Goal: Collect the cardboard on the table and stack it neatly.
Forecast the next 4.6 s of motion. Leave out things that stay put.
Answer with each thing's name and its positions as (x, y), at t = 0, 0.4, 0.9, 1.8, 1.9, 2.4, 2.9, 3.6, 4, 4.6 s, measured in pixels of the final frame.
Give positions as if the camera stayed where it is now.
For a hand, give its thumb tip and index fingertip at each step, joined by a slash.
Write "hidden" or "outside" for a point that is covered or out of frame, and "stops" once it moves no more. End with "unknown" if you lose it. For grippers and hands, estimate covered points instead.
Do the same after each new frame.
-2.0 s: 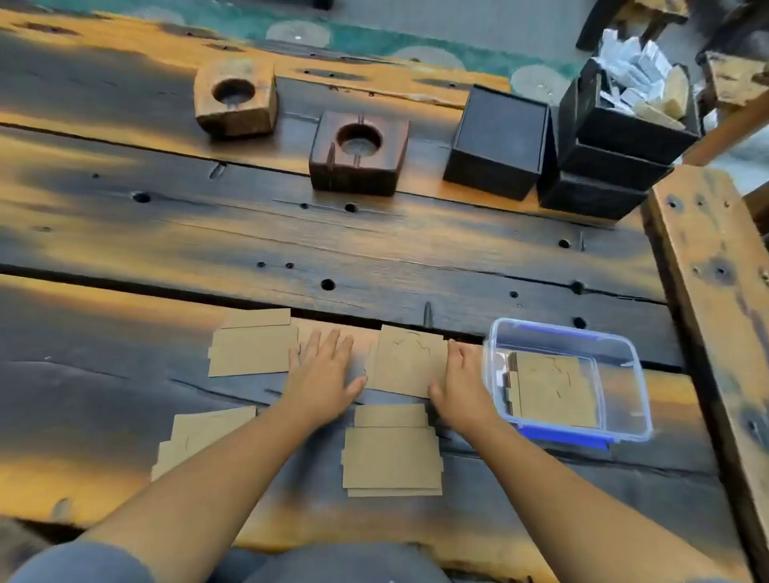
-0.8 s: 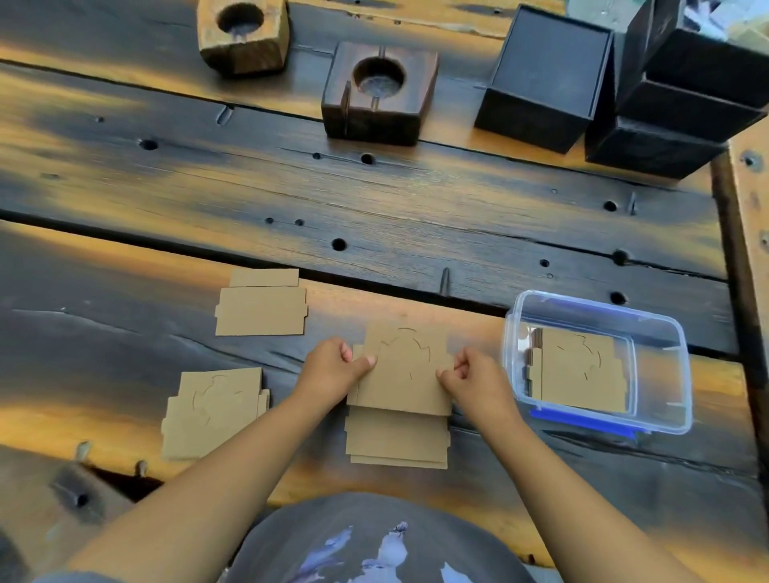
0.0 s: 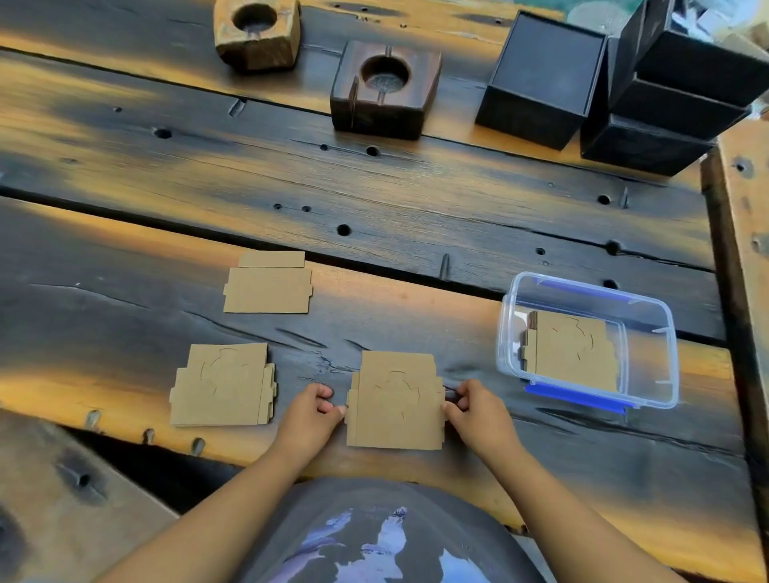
brown die-cut cardboard: (395, 400) (403, 407) (329, 409) (224, 389) (225, 389) (229, 389) (240, 366) (267, 270) (275, 277) (264, 288)
left hand: (344, 408)/(332, 398) (375, 417)/(360, 408) (300, 418)/(286, 425) (191, 395)/(179, 387) (192, 395)/(176, 387) (197, 394)/(180, 376) (209, 371)/(196, 364) (237, 274)/(229, 267) (244, 283)/(236, 275) (241, 293)/(223, 289)
right hand: (444, 402)/(454, 396) (432, 408)/(443, 394) (359, 402)/(373, 402) (251, 387)/(274, 380) (251, 388)/(276, 381) (244, 380)/(267, 373) (264, 362)/(281, 355) (291, 266)/(304, 263) (297, 275)/(310, 273) (281, 289)/(305, 287)

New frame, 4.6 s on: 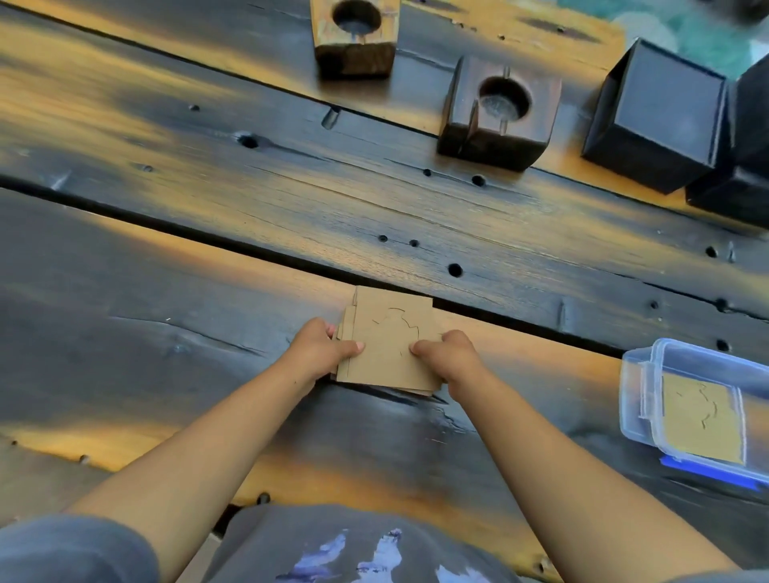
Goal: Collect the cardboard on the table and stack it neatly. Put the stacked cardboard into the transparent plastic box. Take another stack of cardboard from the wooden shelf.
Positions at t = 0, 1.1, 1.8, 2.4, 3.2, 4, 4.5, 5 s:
brown die-cut cardboard: (389, 339) outside outside outside (757, 425) outside hidden hidden
left hand: (363, 344)/(343, 338) outside (757, 483)/(724, 465) (726, 421)/(701, 408) (678, 420)/(658, 413) outside outside unknown
right hand: (410, 343)/(431, 339) outside outside outside (752, 445)/(744, 434) outside outside unknown

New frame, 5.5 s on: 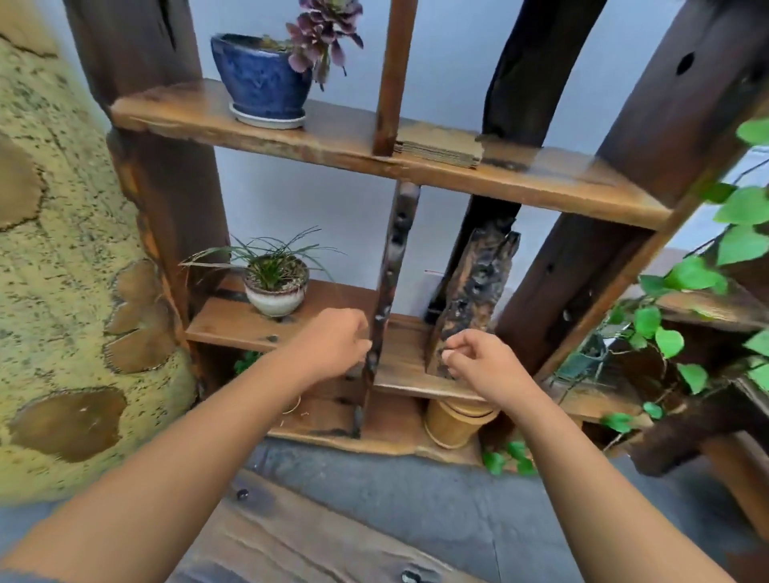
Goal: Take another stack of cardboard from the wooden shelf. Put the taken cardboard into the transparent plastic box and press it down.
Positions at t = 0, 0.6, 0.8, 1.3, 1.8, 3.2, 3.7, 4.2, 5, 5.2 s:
thick stack of brown cardboard: (439, 143) (439, 143) (439, 143) (455, 145) (458, 149) outside hidden hidden hidden hidden
left hand: (368, 340)/(365, 329) (434, 217)/(427, 208) (442, 145)/(440, 130) (430, 142)/(424, 136) (440, 144)/(422, 128) outside unknown
right hand: (442, 354)/(443, 351) (509, 232)/(511, 229) (511, 166)/(510, 169) (484, 145)/(491, 151) (480, 158)/(491, 156) outside unknown

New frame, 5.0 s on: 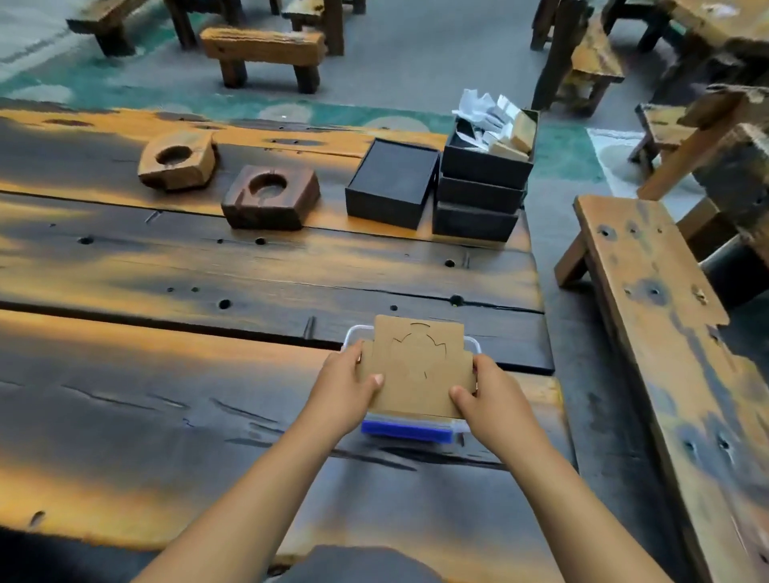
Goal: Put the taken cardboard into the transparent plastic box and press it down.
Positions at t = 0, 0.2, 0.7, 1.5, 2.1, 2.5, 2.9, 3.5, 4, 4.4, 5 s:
thick stack of brown cardboard: (416, 367) (417, 366) (412, 378) (412, 378) (412, 383) (410, 389) (407, 391) (410, 393) stops
left hand: (378, 374)/(383, 352) (384, 371)/(383, 351) (384, 385)/(378, 366) (391, 388)/(386, 368) (394, 387)/(383, 374) (393, 397)/(375, 382) (395, 393)/(367, 382) (394, 398)/(373, 386) (398, 400)/(366, 385) (397, 399)/(365, 382) (399, 407)/(376, 392)
right hand: (452, 384)/(460, 374) (451, 378)/(459, 370) (451, 394)/(451, 390) (428, 395)/(444, 370) (425, 392)/(439, 380) (421, 397)/(443, 385) (422, 399)/(444, 386) (425, 398)/(445, 385) (422, 402)/(446, 387) (421, 405)/(448, 387) (420, 403)/(441, 397)

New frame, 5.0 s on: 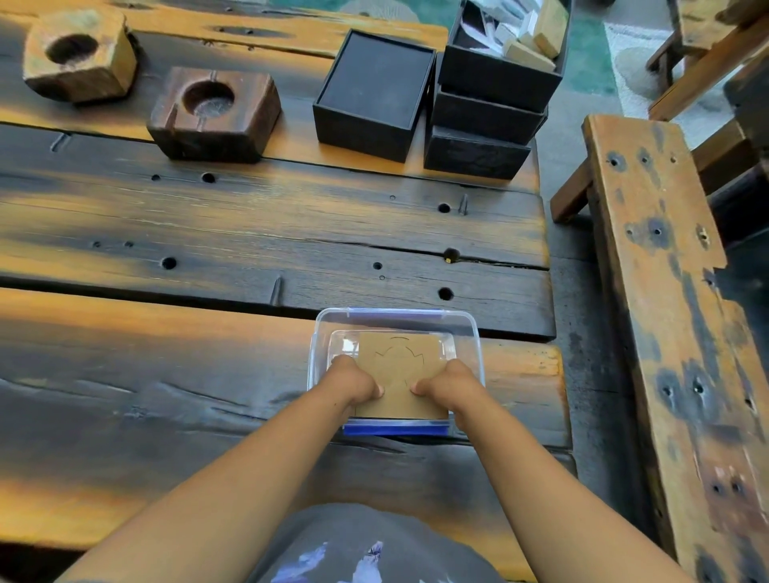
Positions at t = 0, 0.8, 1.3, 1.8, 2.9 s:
thick stack of brown cardboard: (400, 375) (397, 378) (396, 383) (396, 383) (397, 359)
left hand: (385, 392)/(358, 370) (370, 398)/(348, 371) (379, 396)/(351, 375) (385, 398)/(352, 377) (382, 373)/(352, 339)
right hand: (408, 386)/(432, 376) (415, 390)/(435, 368) (408, 401)/(437, 363) (412, 404)/(441, 361) (410, 379)/(439, 349)

